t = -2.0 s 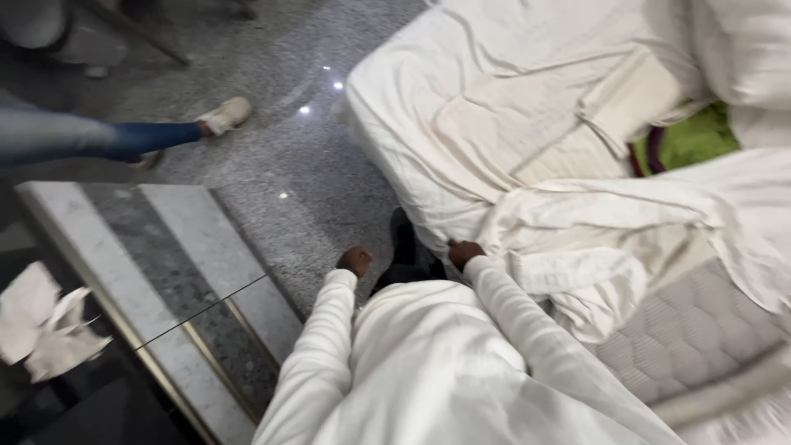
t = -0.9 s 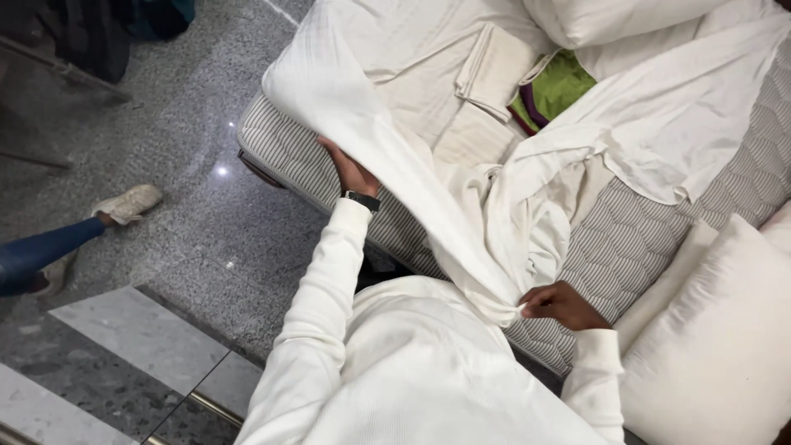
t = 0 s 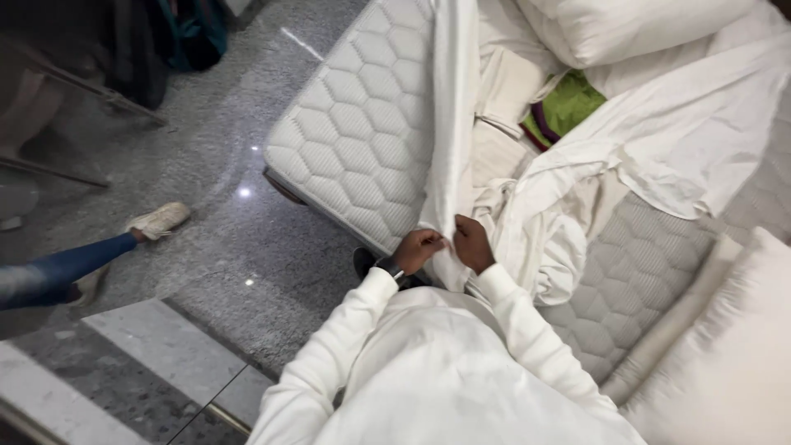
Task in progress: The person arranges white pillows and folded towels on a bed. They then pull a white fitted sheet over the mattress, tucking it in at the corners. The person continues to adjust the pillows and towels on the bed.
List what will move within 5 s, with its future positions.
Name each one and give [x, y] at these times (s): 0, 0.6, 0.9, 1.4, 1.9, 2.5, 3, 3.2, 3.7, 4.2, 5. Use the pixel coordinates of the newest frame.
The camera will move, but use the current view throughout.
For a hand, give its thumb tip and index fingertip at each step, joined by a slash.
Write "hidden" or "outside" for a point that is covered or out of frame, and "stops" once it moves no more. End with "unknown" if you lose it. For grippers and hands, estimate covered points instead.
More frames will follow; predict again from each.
white bed sheet: [494, 210] [494, 226] [498, 228] [488, 224] [489, 149] [481, 166] [481, 178] [461, 171] [426, 152] [418, 179] [418, 179]
folded cream towel: [497, 155] [497, 155] [497, 155] [497, 155] [497, 155] [497, 155] [497, 155] [497, 155] [477, 186] [503, 196] [635, 309]
left hand: [448, 241]/[440, 247] [442, 241]/[452, 217] [404, 242]/[410, 217] [380, 213]/[374, 186] [390, 152]/[351, 111] [424, 184]/[411, 174] [479, 150]/[478, 137] [472, 150]/[471, 138] [458, 195]/[456, 187] [492, 172]/[509, 167] [609, 286]/[604, 242]
right hand: [461, 233]/[451, 223] [453, 280]/[441, 276] [495, 291]/[528, 281] [502, 273]/[512, 274] [543, 217]/[544, 199] [502, 308]/[501, 313] [504, 188]/[521, 181] [510, 137]/[532, 127] [484, 196]/[510, 172] [500, 211]/[514, 191] [642, 326]/[683, 359]

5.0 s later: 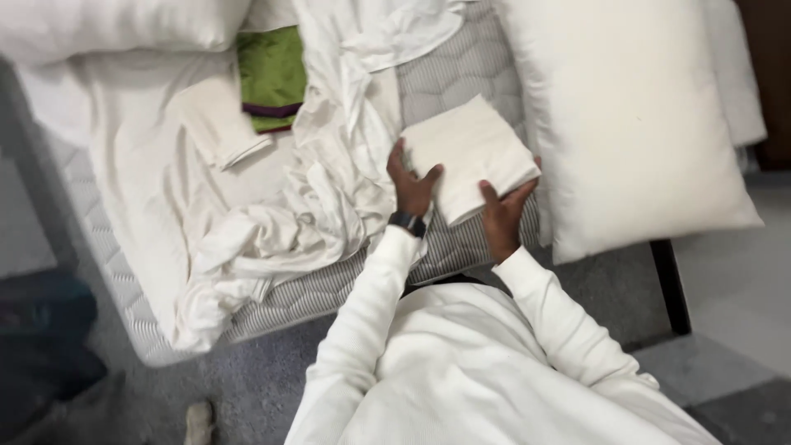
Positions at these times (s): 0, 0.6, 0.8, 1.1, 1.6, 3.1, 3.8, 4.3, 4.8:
white bed sheet: [303, 204] [322, 212] [313, 217] [281, 218] [213, 223] [251, 173] stops
folded cream towel: [470, 158] [421, 164] [421, 164] [421, 164] [421, 164] [421, 164] [421, 164] hidden hidden
folded cream towel: [222, 124] [222, 124] [222, 124] [222, 124] [177, 121] [373, 235] [421, 174] [397, 156] [397, 156]
left hand: [437, 166]/[396, 140] [388, 262]/[357, 251] [404, 273]/[386, 258] [362, 278]/[349, 259] [236, 254]/[196, 248] [331, 227]/[323, 212] [405, 202]/[399, 183] [361, 234]/[349, 234] [247, 224]/[224, 201]
right hand: [478, 181]/[531, 157] [443, 232]/[445, 219] [396, 233]/[412, 197] [311, 252]/[320, 244] [208, 156]/[189, 134] [372, 241]/[378, 215] [430, 205]/[447, 183] [469, 237]/[475, 233] [276, 168]/[275, 164]

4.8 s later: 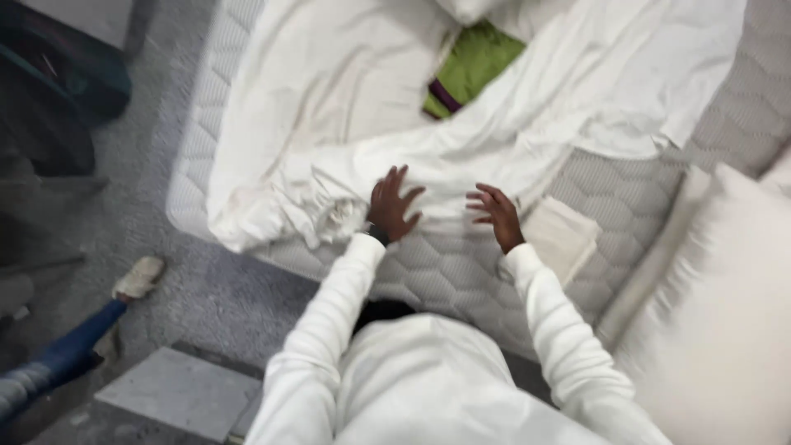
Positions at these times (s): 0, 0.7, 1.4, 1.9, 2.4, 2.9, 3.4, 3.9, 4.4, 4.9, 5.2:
green cloth with purple trim: [473, 67] [480, 53] [415, 182] [472, 284] [501, 328] [504, 325] [509, 324] [556, 273] [554, 308] [567, 302] [567, 302]
left hand: [422, 217]/[424, 187] [420, 198]/[419, 185] [409, 206]/[382, 169] [449, 288]/[445, 262] [464, 321]/[453, 294] [486, 325]/[483, 302] [497, 299]/[504, 268] [532, 253]/[526, 238] [523, 291]/[527, 259] [433, 227]/[431, 198] [414, 235]/[400, 181]
right hand: [488, 199]/[482, 190] [440, 110]/[459, 94] [460, 227]/[453, 214] [486, 290]/[486, 279] [515, 345]/[523, 334] [505, 348]/[507, 336] [530, 311]/[535, 303] [590, 274]/[590, 271] [586, 314]/[595, 307] [511, 264]/[527, 252] [447, 150]/[463, 129]

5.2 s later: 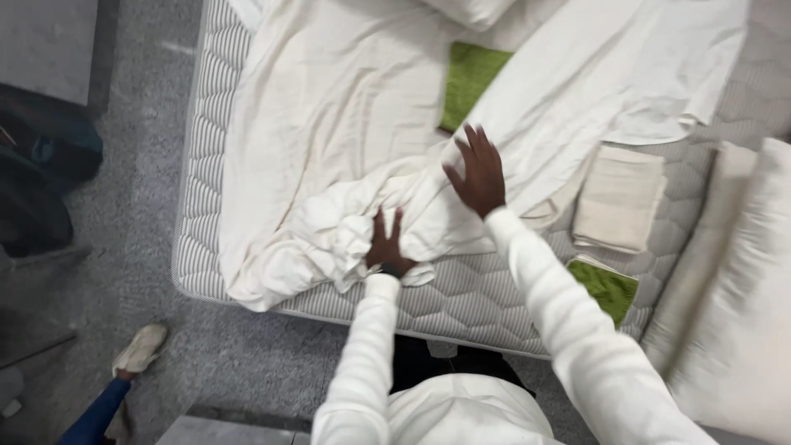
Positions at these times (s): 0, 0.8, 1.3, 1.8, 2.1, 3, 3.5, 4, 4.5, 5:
green cloth with red trim: [471, 84] [428, 125] [426, 279] [535, 298] [551, 307] [557, 329] [619, 337] [630, 328] stops
left hand: [422, 265]/[396, 208] [433, 227]/[413, 188] [411, 299]/[415, 274] [516, 300]/[522, 278] [540, 317]/[559, 281] [517, 311]/[532, 298] [552, 333]/[556, 306] [399, 336]/[384, 319] [366, 431]/[349, 422] outside/[299, 438]
right hand: [446, 169]/[461, 142] [460, 184]/[454, 156] [490, 312]/[494, 283] [557, 313]/[552, 305] [570, 315]/[544, 306] [578, 340]/[617, 316] [631, 368]/[666, 353] [549, 330]/[542, 313] [418, 319]/[403, 319] [345, 306]/[323, 285]

